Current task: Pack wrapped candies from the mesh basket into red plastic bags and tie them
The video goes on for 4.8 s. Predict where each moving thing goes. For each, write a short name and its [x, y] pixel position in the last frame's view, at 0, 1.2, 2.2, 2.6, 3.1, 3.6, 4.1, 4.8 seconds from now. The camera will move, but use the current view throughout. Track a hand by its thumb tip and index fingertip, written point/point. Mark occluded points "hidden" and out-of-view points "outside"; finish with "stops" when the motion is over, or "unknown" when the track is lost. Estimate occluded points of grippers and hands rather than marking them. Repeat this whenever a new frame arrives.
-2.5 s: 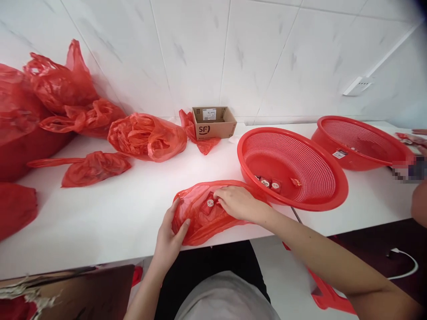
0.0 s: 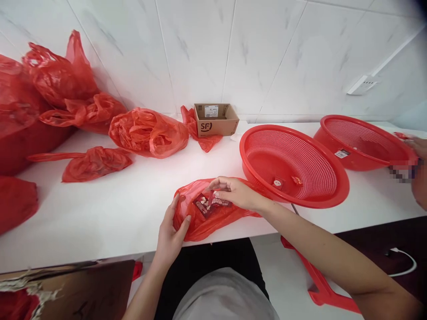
red plastic bag: [208, 213] [215, 208] [212, 211] [215, 208] [215, 206] [209, 210] [214, 208] [212, 207]
dark red wrapped candy: [204, 204] [211, 194] stops
red candy with round white label: [278, 183] [277, 184] [213, 208] stops
red candy with gold lettering: hidden hidden hidden hidden [265, 165] [194, 205] stops
small red and orange candy: [297, 180] [297, 180] [297, 180] [297, 180] [297, 180] [297, 180] [294, 184] [228, 211]
right hand: [216, 195]/[209, 191] [276, 190]/[264, 181] [219, 184]/[212, 177] [276, 189]/[265, 172] [262, 173]/[265, 170] [223, 182]/[215, 181] [290, 193]/[291, 189] [248, 176]/[241, 164]

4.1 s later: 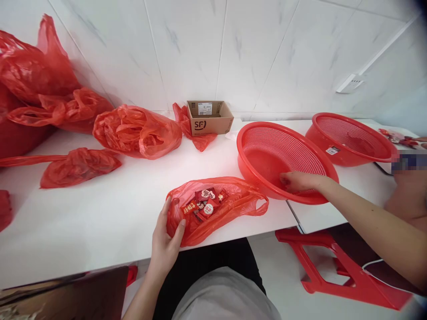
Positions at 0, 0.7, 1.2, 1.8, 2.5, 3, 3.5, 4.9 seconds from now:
red plastic bag: [210, 210] [208, 209] [208, 212] [209, 211] [211, 211] [223, 214] [243, 258] [209, 213]
red mesh basket: [287, 163] [287, 163] [284, 169] [289, 142] [361, 139] stops
small red and orange candy: [288, 181] [225, 212] [225, 212] [225, 212] [225, 212] hidden hidden hidden
left hand: [184, 218]/[170, 198] [184, 217]/[168, 197] [188, 214]/[170, 195] [171, 226]/[160, 208] [168, 226]/[168, 222] [115, 199]/[116, 201] [74, 241]/[134, 221] [210, 157]/[213, 170]
right hand: [285, 190]/[286, 186] [245, 177]/[237, 165] [273, 216]/[259, 200] [278, 163]/[272, 153] [262, 182]/[260, 169] [292, 158]/[283, 144] [313, 121]/[298, 109] [224, 159]/[224, 145]

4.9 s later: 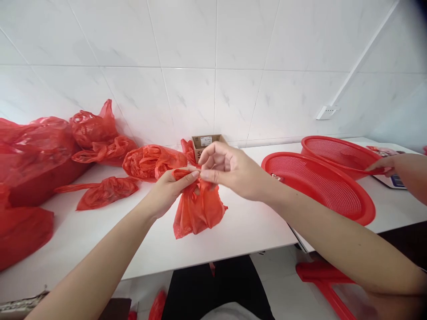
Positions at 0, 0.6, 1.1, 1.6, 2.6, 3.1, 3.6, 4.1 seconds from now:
red plastic bag: [198, 206] [209, 212] [211, 210] [208, 214] [209, 216] [208, 223] [208, 215] [207, 213]
left hand: [200, 173]/[203, 182] [196, 183]/[206, 178] [181, 209]/[185, 210] [194, 202]/[200, 196] [195, 203]/[199, 207] [191, 198]/[196, 207] [180, 204]/[185, 214] [170, 207]/[182, 210]
right hand: [203, 171]/[203, 165] [204, 182]/[200, 185] [231, 182]/[231, 187] [220, 201]/[212, 194] [224, 183]/[223, 177] [220, 190]/[215, 185] [229, 186]/[227, 186] [232, 181]/[235, 179]

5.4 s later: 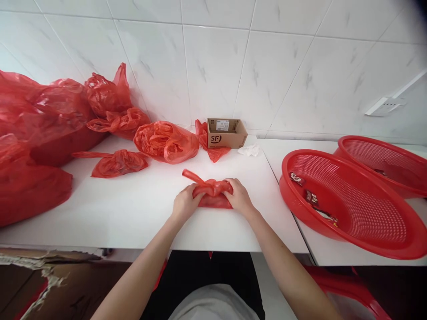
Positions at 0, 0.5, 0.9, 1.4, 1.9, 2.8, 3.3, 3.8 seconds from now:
red plastic bag: [213, 194] [213, 196] [213, 197] [214, 199] [220, 201] [108, 178] [120, 175] [117, 161]
left hand: [201, 194]/[201, 191] [206, 196]/[203, 185] [203, 185]/[206, 187] [201, 186]/[201, 191] [215, 184]/[217, 179] [106, 168]/[110, 159] [126, 151]/[124, 152] [127, 140]/[125, 136]
right hand: [225, 193]/[222, 183] [220, 192]/[220, 184] [224, 189]/[221, 188] [239, 175]/[243, 185] [241, 175]/[242, 182] [235, 178]/[236, 183] [233, 179]/[234, 186] [231, 178]/[233, 185]

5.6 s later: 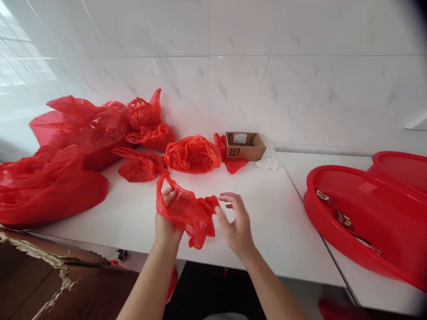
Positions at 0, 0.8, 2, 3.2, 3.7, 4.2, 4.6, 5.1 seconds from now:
red plastic bag: [190, 213] [222, 212] [221, 192] [222, 231] [231, 223] [232, 224] [235, 222] [236, 226]
left hand: [178, 190]/[187, 186] [164, 203]/[155, 195] [216, 218]/[200, 196] [203, 215]/[203, 216] [227, 234]/[232, 232] [190, 224]/[203, 215] [219, 220]/[216, 212] [207, 230]/[211, 208]
right hand: [219, 207]/[219, 197] [271, 194]/[273, 193] [240, 209]/[241, 196] [263, 222]/[244, 204] [258, 218]/[251, 202] [273, 236]/[257, 211] [261, 218]/[254, 208] [265, 241]/[254, 209]

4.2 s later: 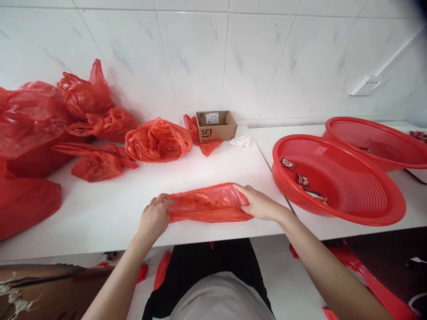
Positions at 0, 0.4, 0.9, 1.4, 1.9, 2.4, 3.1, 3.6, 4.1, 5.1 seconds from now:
red plastic bag: [208, 204] [210, 201] [211, 205] [216, 217] [213, 228] [213, 209] [225, 208] stops
red mesh basket: [338, 180] [338, 180] [338, 180] [330, 171] [305, 176] stops
dark red candy with white label: [288, 164] [288, 164] [288, 164] [288, 164] [276, 160] [265, 153] [223, 210] stops
dark red candy with white label: [302, 180] [302, 180] [302, 180] [302, 180] [302, 180] [302, 180] [302, 180] [282, 171] [241, 183] [229, 198]
left hand: [166, 213]/[180, 201] [194, 203]/[192, 196] [184, 214]/[186, 193] [183, 212]/[185, 197] [182, 210]/[179, 197] [185, 201]/[179, 192] [194, 204]/[189, 191] [189, 209]/[186, 197] [193, 212]/[190, 198] [198, 219]/[195, 203]
right hand: [245, 206]/[230, 187] [232, 193]/[225, 185] [236, 212]/[226, 186] [301, 189]/[298, 181] [274, 166]/[272, 154] [269, 146]/[263, 152] [262, 163]/[255, 158] [281, 173]/[276, 172] [246, 181]/[241, 176] unknown

